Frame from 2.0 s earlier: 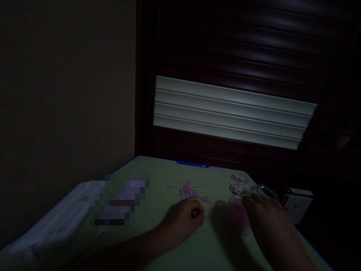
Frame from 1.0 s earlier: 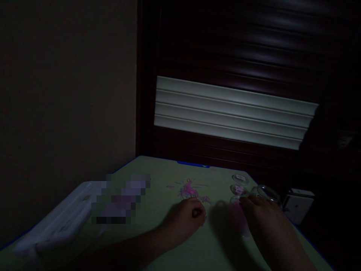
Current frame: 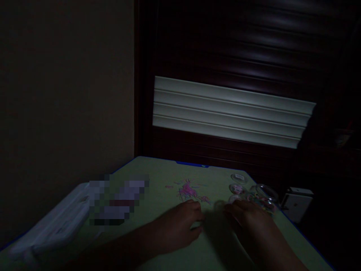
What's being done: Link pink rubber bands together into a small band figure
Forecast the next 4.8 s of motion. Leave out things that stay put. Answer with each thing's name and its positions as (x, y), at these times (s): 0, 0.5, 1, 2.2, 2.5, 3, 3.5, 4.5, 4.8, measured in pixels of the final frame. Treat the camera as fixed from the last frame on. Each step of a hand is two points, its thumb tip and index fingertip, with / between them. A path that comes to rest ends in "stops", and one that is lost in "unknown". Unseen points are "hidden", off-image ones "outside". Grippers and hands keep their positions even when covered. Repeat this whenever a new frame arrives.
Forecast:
left hand: (201, 230)/(205, 229) (194, 228)/(201, 233) (194, 231)/(201, 233) (202, 223)/(210, 224) (206, 224)/(212, 226) (203, 224)/(210, 225) stops
right hand: (232, 213)/(227, 219) (232, 213)/(227, 220) (230, 213)/(226, 220) (230, 216)/(224, 221) (229, 219)/(225, 224) (230, 219)/(227, 226) (243, 213)/(233, 212) (257, 212)/(243, 208) (255, 212)/(240, 207)

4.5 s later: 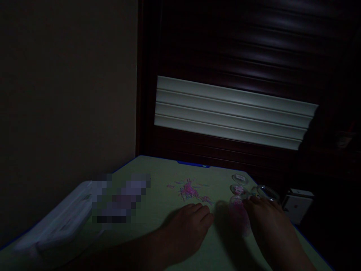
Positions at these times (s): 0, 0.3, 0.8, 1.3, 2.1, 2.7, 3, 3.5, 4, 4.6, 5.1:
left hand: (206, 224)/(210, 225) (206, 225)/(210, 226) (201, 217)/(203, 221) (181, 201)/(188, 201) (181, 201)/(187, 201) (186, 206)/(185, 206) (187, 206)/(186, 207) (187, 206)/(187, 206) (192, 208)/(195, 208) (205, 210)/(206, 213) (208, 212)/(209, 216)
right hand: (258, 213)/(243, 209) (256, 212)/(241, 207) (252, 213)/(240, 211) (252, 213)/(240, 212) (251, 213)/(239, 212) (248, 212)/(239, 213) (248, 212)/(239, 212) (248, 212)/(239, 213) (250, 212)/(239, 212) (245, 210)/(234, 210) (228, 215)/(223, 220)

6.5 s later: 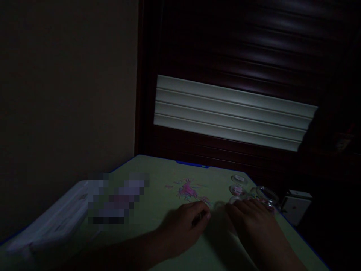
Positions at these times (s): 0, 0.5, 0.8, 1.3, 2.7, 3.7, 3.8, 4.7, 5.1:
left hand: (208, 215)/(208, 220) (206, 217)/(207, 221) (207, 217)/(208, 221) (207, 218)/(208, 221) (183, 196)/(186, 200) (185, 204)/(188, 208) (185, 204)/(188, 208) (205, 200)/(205, 203) (210, 203)/(209, 207)
right hand: (239, 213)/(229, 215) (257, 212)/(244, 208) (256, 213)/(243, 212) (255, 214)/(241, 209) (251, 214)/(239, 213) (251, 214)/(238, 213) (250, 214)/(237, 212) (241, 213)/(227, 209) (228, 217)/(221, 220)

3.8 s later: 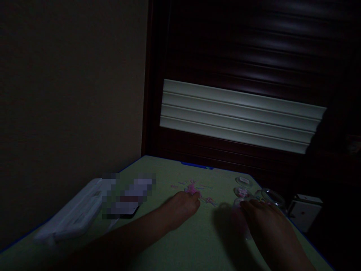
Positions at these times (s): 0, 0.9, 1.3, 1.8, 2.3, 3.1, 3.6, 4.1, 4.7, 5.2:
small pink rubber band: hidden (211, 204) (214, 208) (217, 211) (218, 212) hidden hidden hidden hidden hidden
left hand: (190, 204)/(193, 208) (209, 200)/(210, 203) (215, 204)/(214, 208) (217, 208)/(216, 211) (218, 211)/(217, 213) (198, 216)/(202, 218) (197, 217)/(202, 217) (199, 216)/(203, 218) (184, 197)/(192, 197) (184, 197)/(188, 200)
right hand: (255, 216)/(242, 213) (246, 214)/(232, 210) (233, 218)/(225, 221) (233, 217)/(227, 225) (234, 216)/(230, 225) (261, 215)/(247, 212) (261, 217)/(246, 213) (255, 216)/(240, 212) stops

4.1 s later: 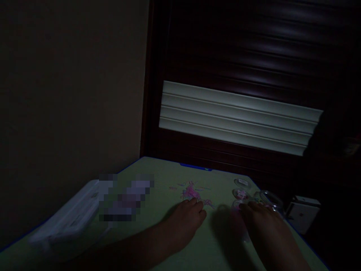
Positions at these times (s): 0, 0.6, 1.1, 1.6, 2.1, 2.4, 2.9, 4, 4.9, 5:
left hand: (198, 218)/(202, 220) (183, 198)/(191, 199) (183, 199)/(187, 201) (181, 200)/(187, 200) (183, 204)/(186, 204) (183, 202)/(189, 201) (197, 207)/(199, 209) (211, 236)/(209, 234) (208, 230)/(206, 229) (207, 229)/(205, 228)
right hand: (254, 218)/(240, 213) (254, 219)/(239, 211) (254, 217)/(239, 213) (254, 218)/(239, 213) (254, 218)/(240, 213) (253, 218)/(239, 214) (249, 215)/(239, 214) (230, 224)/(226, 231) (258, 215)/(246, 213) (258, 215)/(246, 214)

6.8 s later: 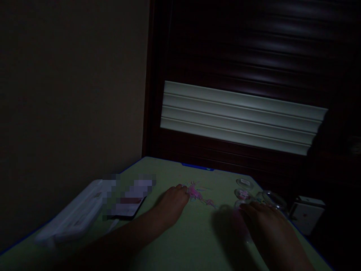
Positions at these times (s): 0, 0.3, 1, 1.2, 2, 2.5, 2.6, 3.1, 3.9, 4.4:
left hand: (182, 198)/(186, 201) (184, 198)/(188, 200) (186, 197)/(189, 199) (188, 198)/(188, 199) (186, 197)/(189, 199) (186, 196)/(190, 198) (187, 196)/(191, 198) (200, 203)/(202, 206) (209, 218)/(212, 223) (210, 224)/(214, 228)
right hand: (250, 215)/(239, 212) (251, 216)/(239, 215) (248, 215)/(240, 217) (246, 215)/(239, 217) (247, 216)/(241, 220) (247, 215)/(240, 219) (247, 215)/(240, 219) (247, 215)/(240, 218) (233, 220)/(224, 222) (231, 224)/(226, 229)

